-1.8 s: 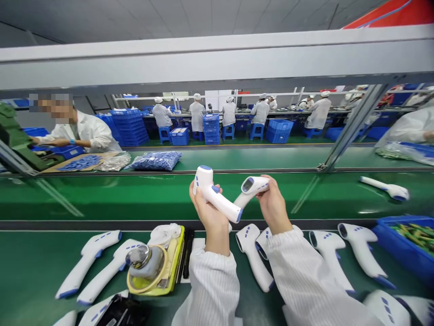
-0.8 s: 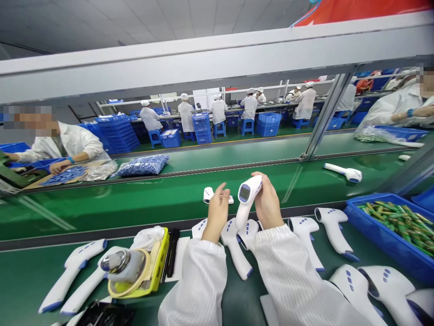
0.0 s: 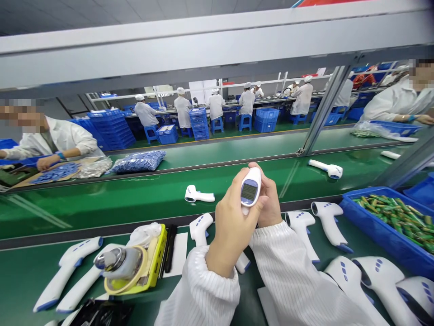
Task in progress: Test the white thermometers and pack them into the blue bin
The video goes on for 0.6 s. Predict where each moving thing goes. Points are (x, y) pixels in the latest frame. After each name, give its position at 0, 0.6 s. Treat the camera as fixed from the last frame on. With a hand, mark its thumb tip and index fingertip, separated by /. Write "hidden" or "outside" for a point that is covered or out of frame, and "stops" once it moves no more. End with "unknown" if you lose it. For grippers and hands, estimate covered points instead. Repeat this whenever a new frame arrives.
white infrared thermometer: (251, 188) (195, 188)
left hand: (264, 197)/(254, 170) (187, 182)/(197, 182)
right hand: (258, 173)/(249, 166) (206, 216)/(196, 217)

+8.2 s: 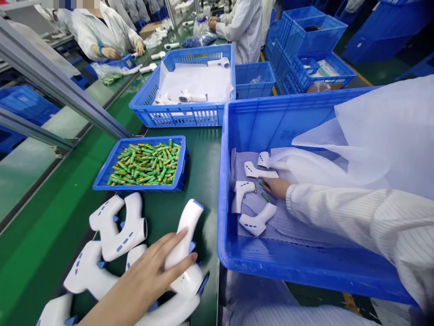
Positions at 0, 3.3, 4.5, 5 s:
white infrared thermometer: (184, 246) hidden (174, 228) (174, 228)
handful of green batteries: (264, 189) (282, 153) hidden hidden
large blue bin with foam lining: (319, 186) (319, 186) (315, 197) (331, 197)
left hand: (157, 268)/(192, 255) (273, 156)/(274, 140) (231, 224)/(215, 189) (274, 234)/(249, 185)
right hand: (263, 190)/(264, 185) (264, 140)/(266, 150) unknown

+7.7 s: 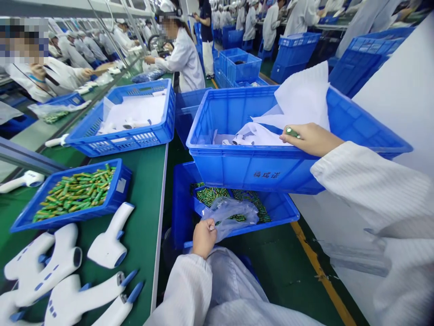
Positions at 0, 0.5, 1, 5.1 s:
handful of green batteries: (293, 133) (290, 129) (282, 174) hidden
clear plastic bag of batteries: (231, 216) (228, 216) (227, 215) (70, 134)
small blue tray of batteries: (73, 195) (73, 195) (73, 195) (84, 194)
left hand: (210, 232)/(209, 233) (211, 232)/(207, 232) (210, 223)/(215, 223) (110, 210)/(96, 213)
right hand: (281, 137)/(285, 143) (276, 135)/(281, 138) (256, 173)/(258, 175) outside/(33, 107)

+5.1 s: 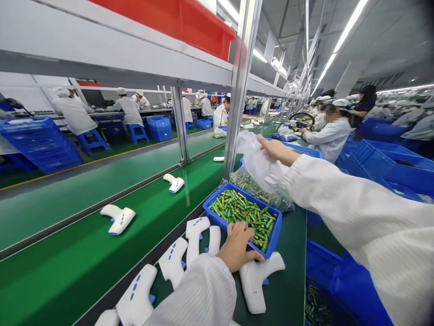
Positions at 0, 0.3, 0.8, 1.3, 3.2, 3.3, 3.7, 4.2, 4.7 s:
large blue bin with foam lining: (393, 213) (393, 213) outside outside hidden hidden hidden hidden hidden
clear plastic bag of batteries: (261, 172) (277, 172) (267, 177) stops
white infrared thermometer: (119, 217) (119, 217) (119, 217) (119, 217) (8, 276) (75, 272) outside stops
white infrared thermometer: (174, 183) (174, 183) (174, 183) (174, 183) (84, 225) (103, 221) (165, 207) outside outside
white infrared thermometer: (219, 159) (219, 159) (219, 159) (219, 159) (219, 159) (219, 159) (219, 159) (219, 159) (227, 191)
left hand: (266, 257)/(251, 245) (273, 202)/(286, 196) (246, 194)/(251, 179) (229, 263)/(232, 237) outside outside/(48, 284) outside (81, 321)/(75, 278) outside/(43, 293)
right hand: (258, 137)/(264, 153) (301, 177)/(305, 175) unknown

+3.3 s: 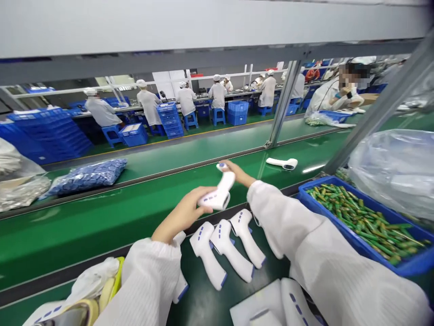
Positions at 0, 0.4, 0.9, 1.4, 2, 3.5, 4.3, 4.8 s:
white infrared thermometer: (218, 193) (259, 284) stops
white infrared thermometer: (227, 172) (290, 174) (237, 215) (216, 209) (221, 221) hidden hidden hidden
white infrared thermometer: (282, 163) (282, 163) (282, 163) (310, 202) (353, 260) (353, 293) stops
left hand: (209, 208)/(215, 191) (239, 298)/(268, 286) (247, 212)/(233, 193) (225, 204)/(212, 194) (233, 214)/(224, 206) unknown

